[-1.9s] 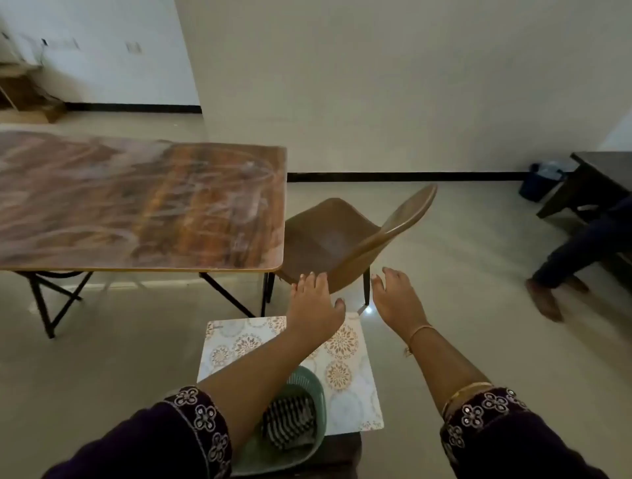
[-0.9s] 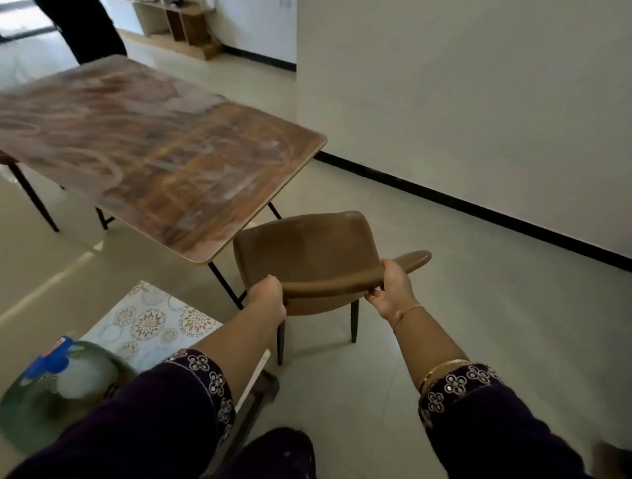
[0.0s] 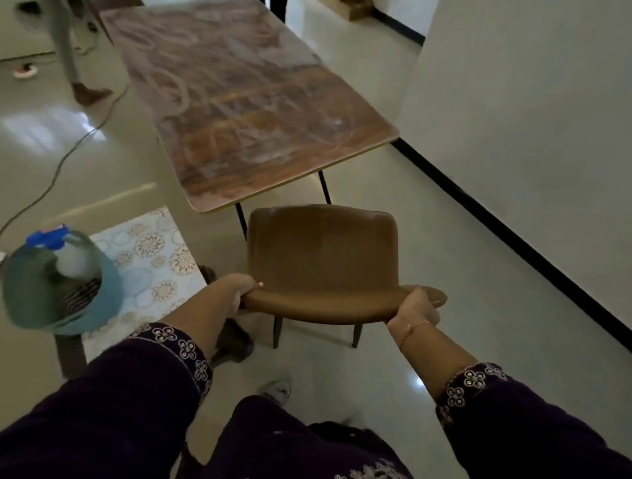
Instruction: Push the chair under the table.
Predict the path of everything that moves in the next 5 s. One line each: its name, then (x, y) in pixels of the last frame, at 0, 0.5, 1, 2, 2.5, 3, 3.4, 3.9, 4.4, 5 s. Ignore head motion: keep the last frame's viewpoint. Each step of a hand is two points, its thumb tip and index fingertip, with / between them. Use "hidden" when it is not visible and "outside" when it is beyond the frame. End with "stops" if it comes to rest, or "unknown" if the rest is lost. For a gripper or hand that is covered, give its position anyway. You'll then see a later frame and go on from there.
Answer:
brown chair: (326, 275) (338, 253) (345, 236) (347, 240) (343, 243) (331, 252) (309, 247) (309, 247) (309, 247) hidden
left hand: (265, 288)/(259, 293) (297, 278)/(286, 276) (327, 259)/(317, 263) (369, 262)/(373, 244) (392, 269)/(378, 245) (407, 231)/(393, 244) (444, 199)/(434, 209) (441, 147)/(429, 147) (411, 66)/(394, 56) (369, 27)/(354, 19)
right hand: (409, 291)/(407, 293) (434, 240)/(430, 244) (453, 195)/(459, 208) (420, 241)/(409, 233) (430, 252)/(414, 238) (421, 220)/(429, 227) (456, 180)/(451, 184) (446, 132)/(434, 130) (416, 59)/(407, 49) (371, 21)/(361, 13)

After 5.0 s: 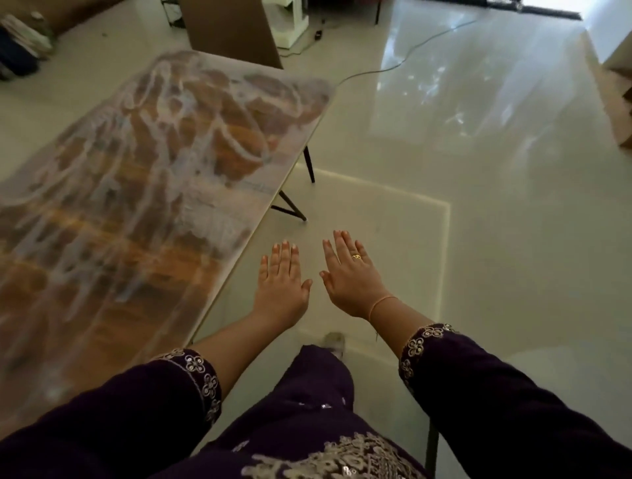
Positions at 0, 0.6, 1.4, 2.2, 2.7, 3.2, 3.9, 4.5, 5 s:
brown chair: (232, 38) (232, 38) (232, 38) (232, 38) (232, 38) (232, 38) (241, 37) (243, 31) (252, 27)
left hand: (309, 275)/(291, 242) (351, 140)/(331, 121) (347, 58)/(327, 51) (308, 10)/(289, 12) (281, 6)/(264, 11) (251, 6)/(238, 12) outside/(249, 17) outside/(256, 8) (280, 3)/(287, 0)
right hand: (322, 268)/(327, 236) (362, 126)/(357, 110) (344, 36)/(332, 31) outside outside outside (204, 2)/(194, 9) outside/(190, 9) (224, 0)/(223, 4)

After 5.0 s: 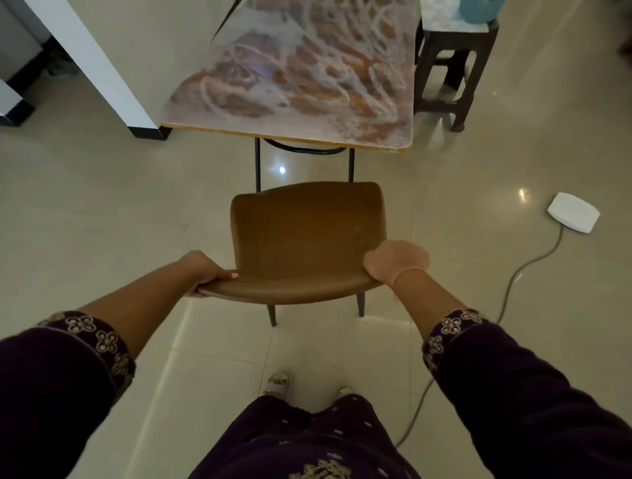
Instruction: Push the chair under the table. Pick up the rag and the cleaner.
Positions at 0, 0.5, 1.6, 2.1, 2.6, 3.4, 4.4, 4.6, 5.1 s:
brown chair: (308, 252) (292, 251) (281, 237) (274, 229) (275, 230) (253, 217) stops
left hand: (239, 276)/(220, 282) (187, 262)/(169, 265) (205, 233)/(213, 232) (190, 248)/(201, 239) (192, 261)/(202, 249) (326, 233)/(319, 242) (452, 72)/(444, 64) (464, 62)/(455, 56) (493, 31)/(481, 31)
right hand: (375, 256)/(383, 267) (345, 267)/(342, 269) (245, 242)/(259, 258) (201, 258)/(229, 255) (226, 264)/(239, 254) (331, 217)/(340, 232) (466, 71)/(466, 83) (483, 52)/(480, 71) (517, 14)/(514, 23)

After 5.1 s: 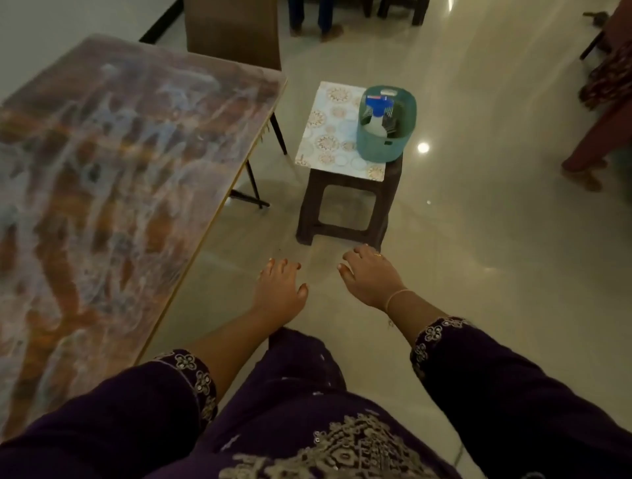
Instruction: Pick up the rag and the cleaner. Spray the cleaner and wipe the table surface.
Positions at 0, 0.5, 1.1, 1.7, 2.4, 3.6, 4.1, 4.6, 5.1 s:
white spray bottle with blue nozzle: (375, 120) (375, 120) (375, 120) (378, 118) (384, 112) (391, 101) (343, 130) (281, 165) (221, 178)
checkered rag: (391, 122) (391, 122) (391, 122) (382, 120) (380, 111) (372, 82) (333, 96) (264, 125) (195, 133)
left hand: (304, 283)/(295, 265) (344, 175)/(336, 166) (395, 121)/(372, 118) (388, 112)/(367, 117) (384, 102)/(369, 107) (380, 67)/(366, 72) (330, 98)/(312, 102) (258, 135)/(249, 132) (185, 145)/(187, 145)
right hand: (341, 265)/(349, 261) (384, 154)/(390, 166) (413, 106)/(404, 106) (398, 135)/(385, 138) (384, 114)/(392, 116) (379, 69)/(373, 70) (334, 83)/(327, 86) (265, 107)/(254, 115) (194, 117)/(184, 123)

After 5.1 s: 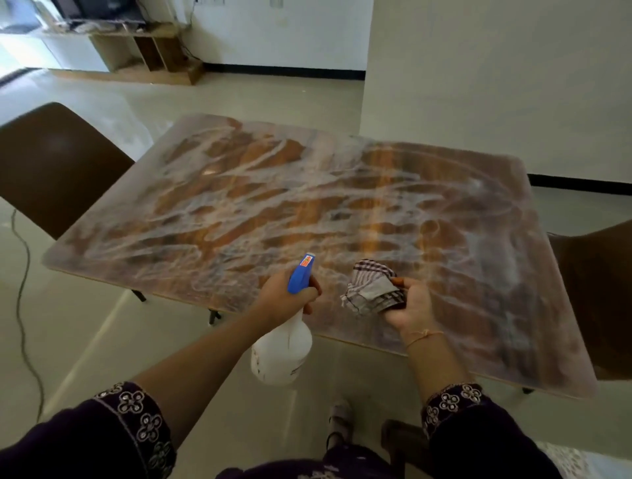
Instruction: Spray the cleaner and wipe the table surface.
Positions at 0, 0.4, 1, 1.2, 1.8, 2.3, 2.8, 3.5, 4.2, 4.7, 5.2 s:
white spray bottle with blue nozzle: (283, 338) (283, 305) (240, 287) (208, 273) (145, 205) (144, 162) (142, 143) (138, 137) (135, 135) (132, 132) (135, 128)
checkered rag: (373, 289) (365, 251) (349, 258) (317, 256) (242, 197) (229, 155) (223, 146) (233, 142) (215, 129) (246, 130) (251, 128)
left hand: (312, 292)/(316, 293) (312, 267)/(314, 270) (276, 256)/(280, 261) (250, 244)/(256, 245) (177, 176)/(179, 177) (169, 136)/(173, 139) (165, 121)/(164, 125) (165, 115)/(165, 118) (161, 114)/(160, 117) (162, 115)/(158, 117) (164, 110)/(160, 112)
right hand: (390, 284)/(375, 277) (363, 262)/(358, 254) (339, 272)/(334, 274) (325, 245)/(319, 241) (248, 186)/(241, 184) (231, 145)/(227, 144) (211, 145)/(218, 143) (215, 128)/(233, 134) (197, 128)/(205, 117) (230, 124)/(243, 117) (237, 121)/(249, 117)

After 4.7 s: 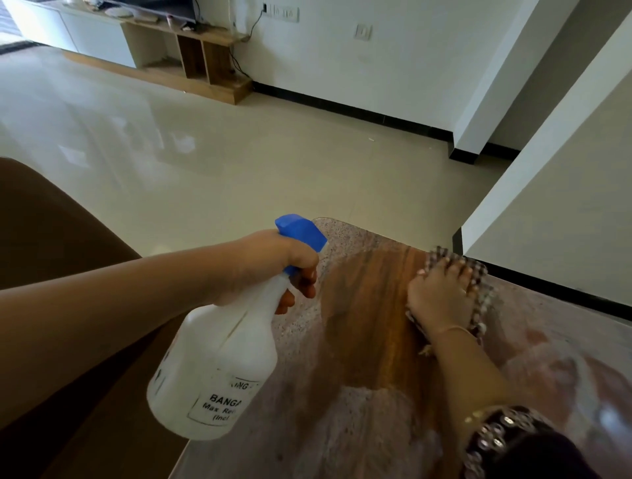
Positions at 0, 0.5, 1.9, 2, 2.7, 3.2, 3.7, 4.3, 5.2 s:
white spray bottle with blue nozzle: (222, 351) (233, 335) (199, 365) (197, 378) outside outside outside outside outside
checkered rag: (452, 291) (462, 286) (323, 298) (336, 275) (344, 289) (317, 321) (311, 328) (320, 314) (258, 461)
left hand: (312, 278)/(309, 291) (320, 263)/(316, 275) (271, 300)/(274, 297) (268, 298)/(274, 304) (273, 393)/(279, 403) (259, 466)/(250, 476) outside outside outside
right hand: (423, 274)/(446, 257) (439, 268)/(454, 256) (290, 317)/(277, 280) (310, 283)/(303, 248) (318, 295)/(315, 262) (296, 333)/(288, 294) (281, 340)/(277, 298) (286, 313)/(293, 273) outside/(203, 440)

